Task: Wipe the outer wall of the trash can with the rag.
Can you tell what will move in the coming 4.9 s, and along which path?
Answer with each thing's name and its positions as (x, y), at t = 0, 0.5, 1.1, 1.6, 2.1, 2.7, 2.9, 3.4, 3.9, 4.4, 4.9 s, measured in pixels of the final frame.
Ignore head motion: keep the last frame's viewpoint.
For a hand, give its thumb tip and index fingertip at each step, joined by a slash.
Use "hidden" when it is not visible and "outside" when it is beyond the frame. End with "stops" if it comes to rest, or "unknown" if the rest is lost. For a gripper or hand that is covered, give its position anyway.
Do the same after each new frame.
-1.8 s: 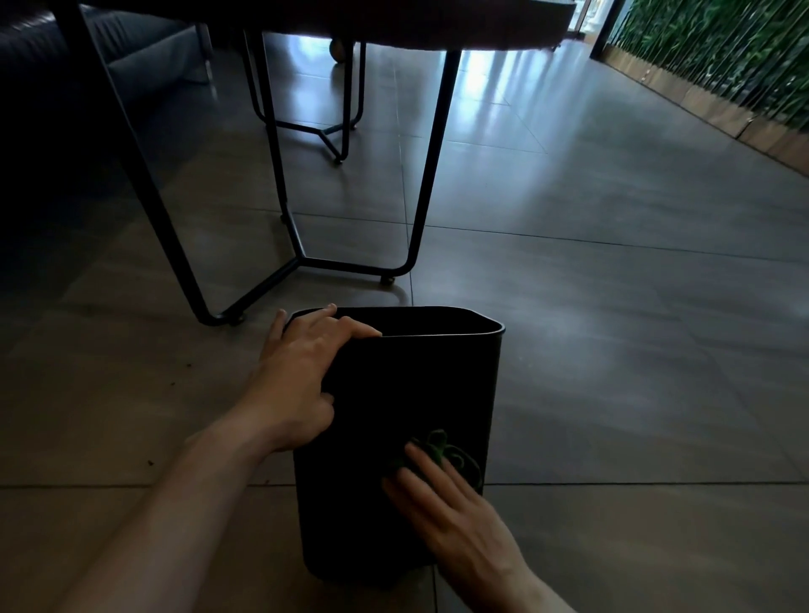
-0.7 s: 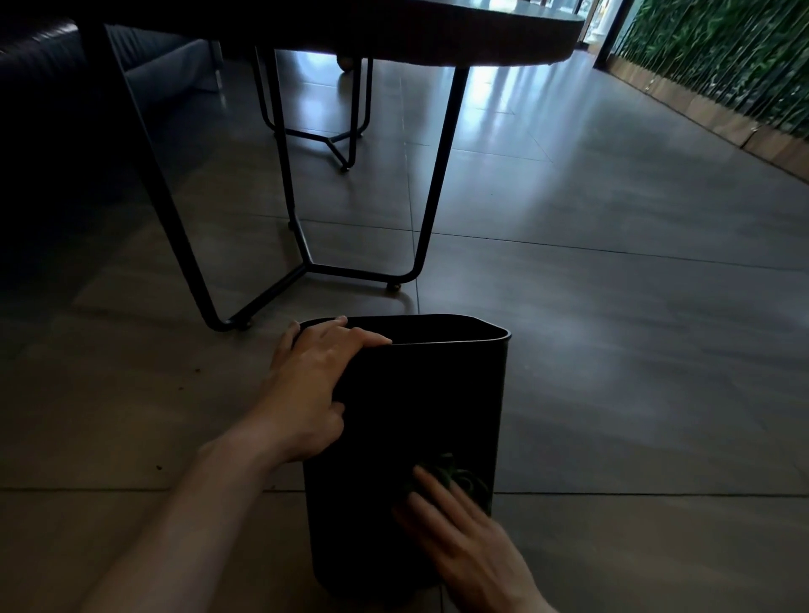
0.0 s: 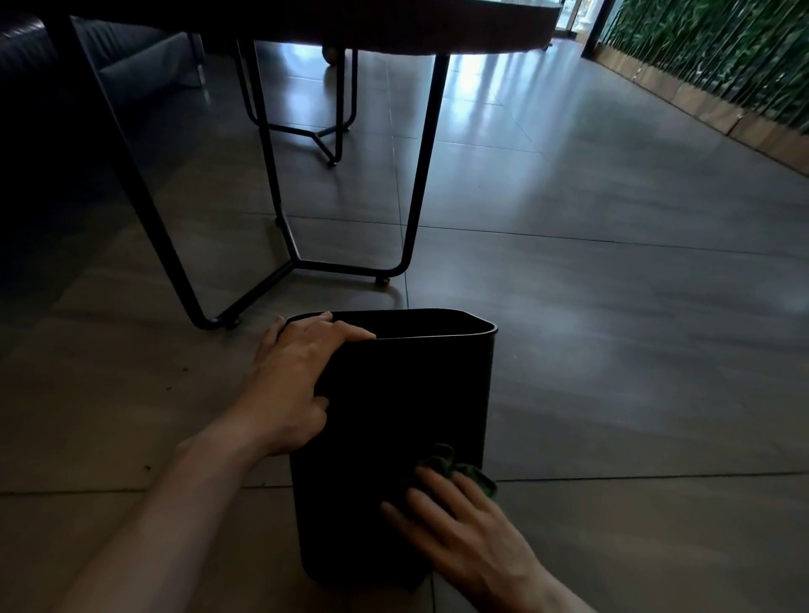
black trash can: (389, 445) (381, 459) (387, 454) (409, 463) (400, 457) (398, 444) (395, 450) stops
green rag: (453, 480) (574, 362) (520, 434) (503, 366) (478, 314) (427, 447) (421, 399) (425, 513) (419, 484) (435, 351) (426, 350)
left hand: (320, 398)/(374, 332) (323, 402)/(349, 362) (275, 383)/(304, 351) (415, 404)/(430, 319) (368, 370)/(394, 290) (341, 328)/(374, 288) (341, 328)/(381, 294) (345, 331)/(389, 301) (345, 330)/(389, 300) (357, 319)/(391, 299) (367, 331)/(394, 298)
right hand: (425, 515)/(393, 496) (567, 355)/(540, 304) (494, 406)/(462, 384) (442, 341)/(440, 340) (463, 315)/(486, 280) (389, 518)/(371, 504) (400, 462)/(393, 442) (414, 557)/(362, 539) (382, 540)/(349, 528) (380, 406)/(375, 366) (388, 413)/(379, 373)

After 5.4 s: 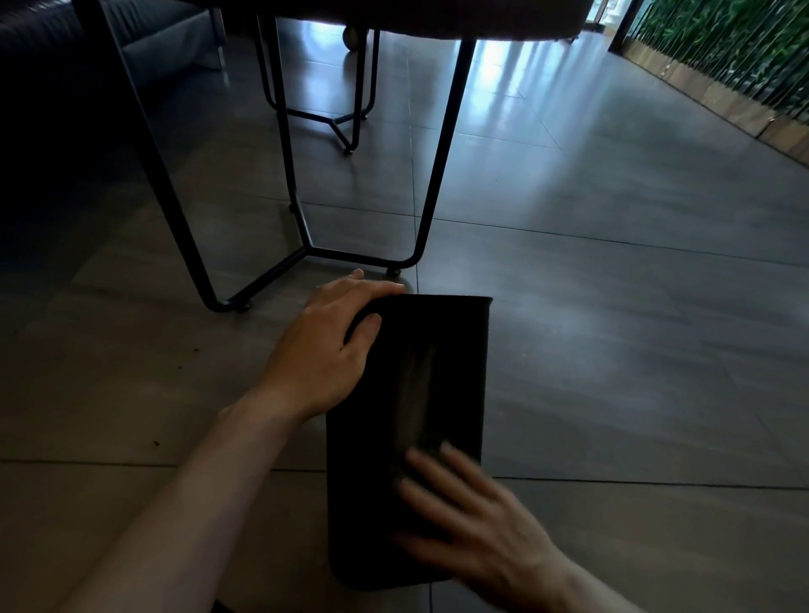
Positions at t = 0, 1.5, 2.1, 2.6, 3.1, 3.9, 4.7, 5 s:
black trash can: (406, 440) (403, 443) (399, 451) (403, 456) (402, 461) (406, 459) (409, 445) (414, 446)
green rag: (432, 465) (430, 332) (443, 343) (487, 423) (456, 396) (417, 525) (458, 371) (437, 474)
left hand: (374, 314)/(402, 284) (380, 308)/(410, 286) (389, 329)/(412, 294) (392, 336)/(415, 300) (391, 339)/(416, 305) stops
right hand: (417, 519)/(389, 515) (406, 389)/(399, 339) (436, 398)/(423, 356) (459, 401)/(499, 385) (391, 474)/(401, 410) (401, 566)/(372, 555) (440, 416)/(422, 389) (412, 530)/(397, 530)

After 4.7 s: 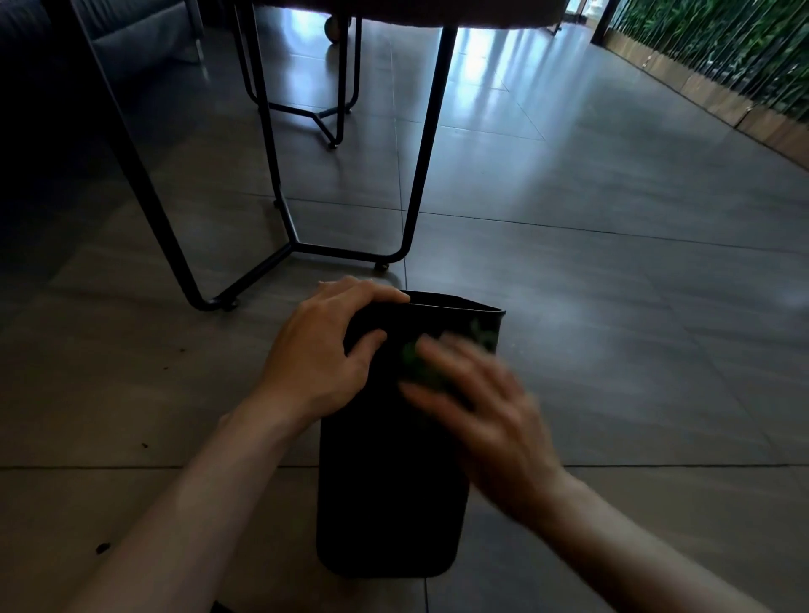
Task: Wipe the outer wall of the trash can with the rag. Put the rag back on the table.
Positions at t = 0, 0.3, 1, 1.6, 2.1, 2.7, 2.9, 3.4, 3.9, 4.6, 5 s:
black trash can: (398, 435) (401, 435) (397, 433) (372, 440) (352, 435) (361, 455) (374, 445) (397, 421) (385, 414) stops
green rag: (445, 360) (427, 463) (466, 455) (462, 496) (526, 394) (507, 391) (515, 391) (548, 392) (620, 366) (565, 245) (597, 209)
left hand: (379, 331)/(404, 294) (379, 334)/(405, 299) (377, 335)/(401, 298) (340, 351)/(367, 312) (286, 377)/(308, 350) (273, 398)/(280, 384) (292, 374)/(302, 312) (315, 363)/(313, 327) (296, 340)/(298, 305) (634, 287)/(556, 227) (619, 258)/(592, 151)
right hand: (429, 406)/(410, 380) (404, 519)/(389, 519) (450, 507)/(431, 501) (466, 488)/(451, 454) (533, 363)/(532, 355) (476, 404)/(484, 376) (491, 408)/(492, 377) (511, 393)/(531, 368) (603, 314)/(615, 308) (595, 245)/(582, 199) (616, 264)/(585, 182)

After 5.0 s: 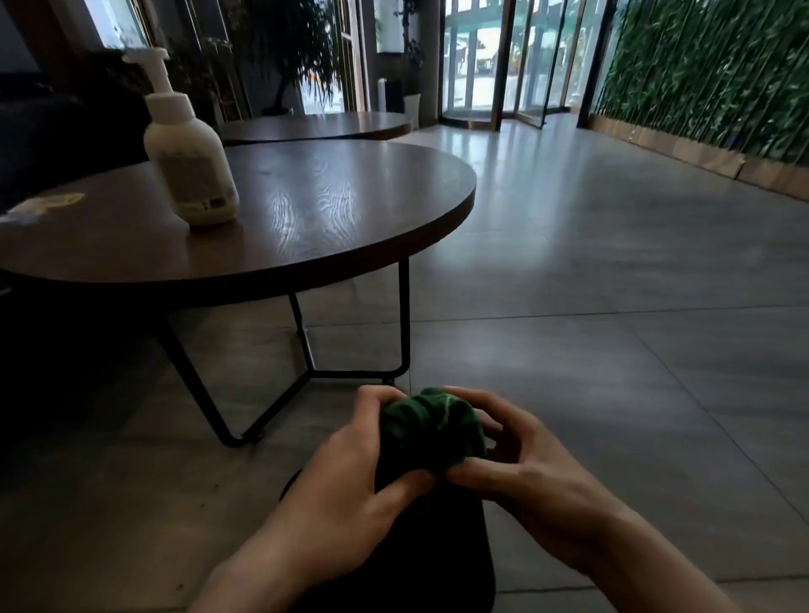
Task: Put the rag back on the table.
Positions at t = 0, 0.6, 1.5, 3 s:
green rag: (430, 432) (418, 162) hidden (372, 61)
left hand: (441, 472)/(414, 401) (316, 196)/(367, 121) unknown
right hand: (446, 472)/(434, 401) (453, 202)/(457, 123) unknown

